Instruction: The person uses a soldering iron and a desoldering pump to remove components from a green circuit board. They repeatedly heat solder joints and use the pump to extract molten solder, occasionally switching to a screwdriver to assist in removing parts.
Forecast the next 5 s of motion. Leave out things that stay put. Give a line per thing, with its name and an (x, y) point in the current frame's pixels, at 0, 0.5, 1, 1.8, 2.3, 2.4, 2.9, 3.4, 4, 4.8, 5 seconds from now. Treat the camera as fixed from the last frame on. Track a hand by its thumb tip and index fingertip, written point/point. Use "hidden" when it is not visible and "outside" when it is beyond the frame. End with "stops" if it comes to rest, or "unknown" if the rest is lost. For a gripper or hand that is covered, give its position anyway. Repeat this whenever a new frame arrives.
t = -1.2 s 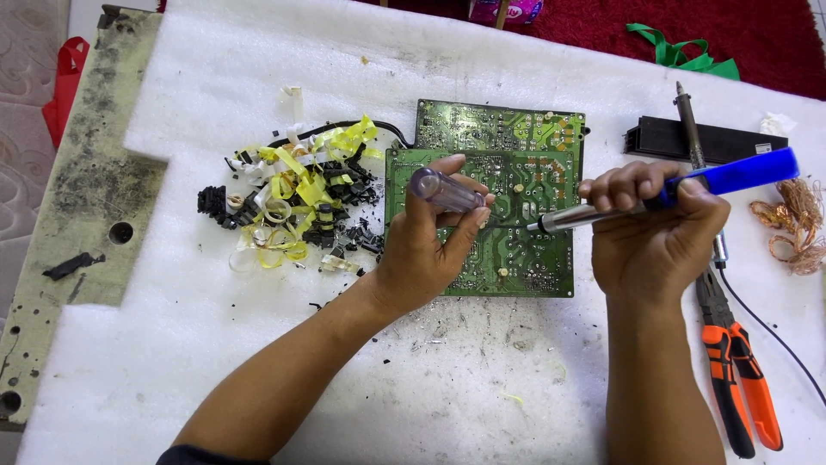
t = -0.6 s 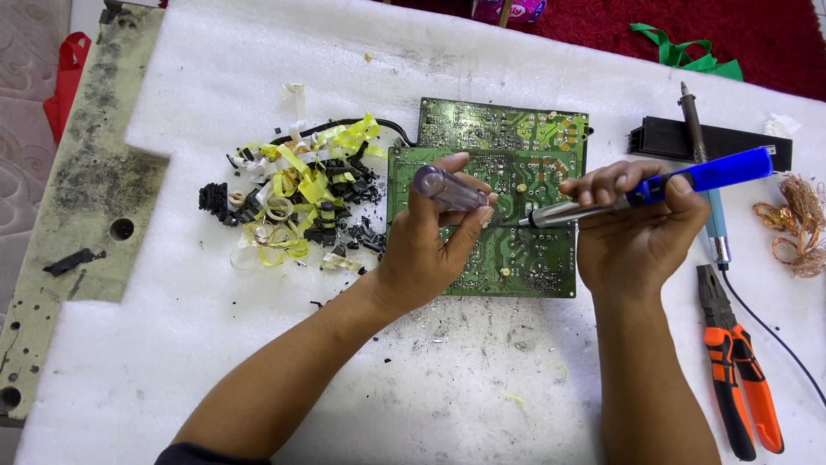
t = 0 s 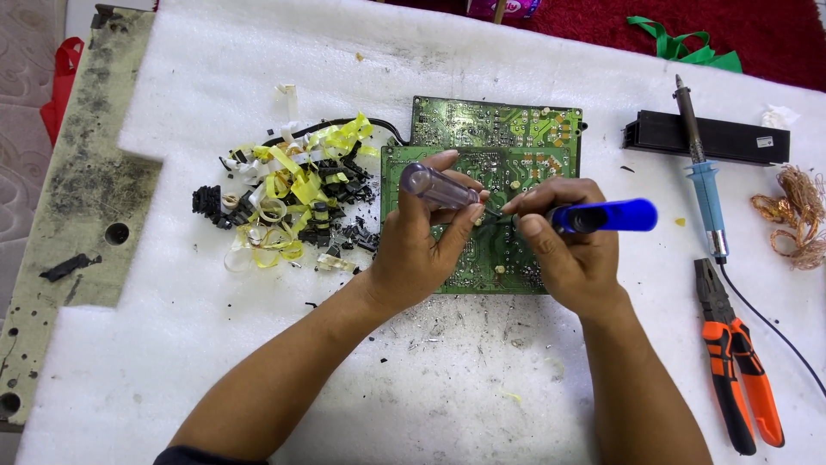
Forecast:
clear purple-handled screwdriver: (440, 189) (438, 187) (438, 188) (428, 181) (419, 165) (422, 166) (429, 175) (431, 178) (434, 179) (430, 172) (419, 160)
blue and silver desoldering pump: (581, 218) (672, 177) (708, 189) (633, 188) (620, 186) (620, 184) (616, 185) (698, 195) (688, 189) (617, 195) (610, 193)
left hand: (473, 210)/(449, 158) (473, 211)/(450, 162) (472, 210)/(449, 160) (464, 198)/(441, 154) (456, 191)/(429, 140) (457, 190)/(432, 141) (462, 197)/(437, 149) (463, 199)/(438, 150) (465, 201)/(442, 154) (460, 196)/(437, 146) (454, 187)/(427, 134)
right hand: (527, 216)/(531, 201) (685, 157)/(663, 150) outside/(687, 201) (672, 174)/(619, 186) (662, 174)/(603, 183) (652, 173)/(601, 180) (611, 170)/(599, 160) (812, 231)/(682, 207) (734, 177)/(676, 184) (642, 193)/(599, 196) (639, 189)/(594, 193)

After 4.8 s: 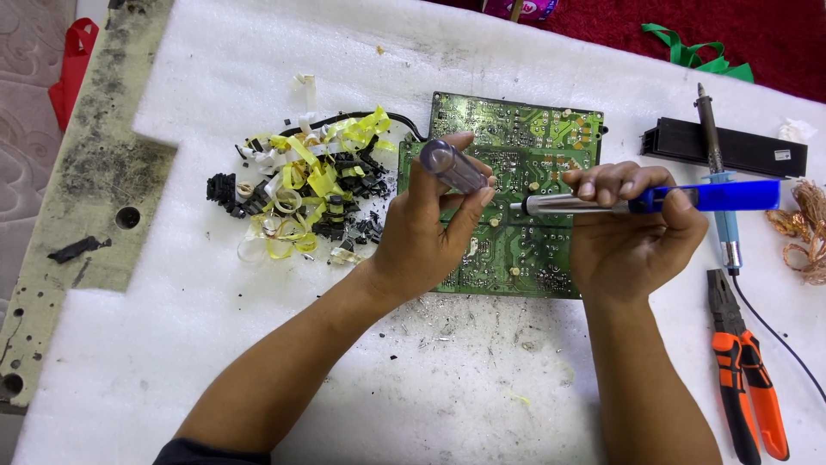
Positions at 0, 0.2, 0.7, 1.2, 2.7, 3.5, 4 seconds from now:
blue and silver desoldering pump: (647, 200) (640, 198) (621, 198) (623, 192) (697, 189) (658, 176) (667, 176)
right hand: (674, 199)/(628, 200) (670, 195)/(622, 197) (584, 183)/(597, 184) (599, 176)/(604, 167) (722, 180)/(687, 190) (683, 161)/(659, 144) (645, 174)/(671, 142)

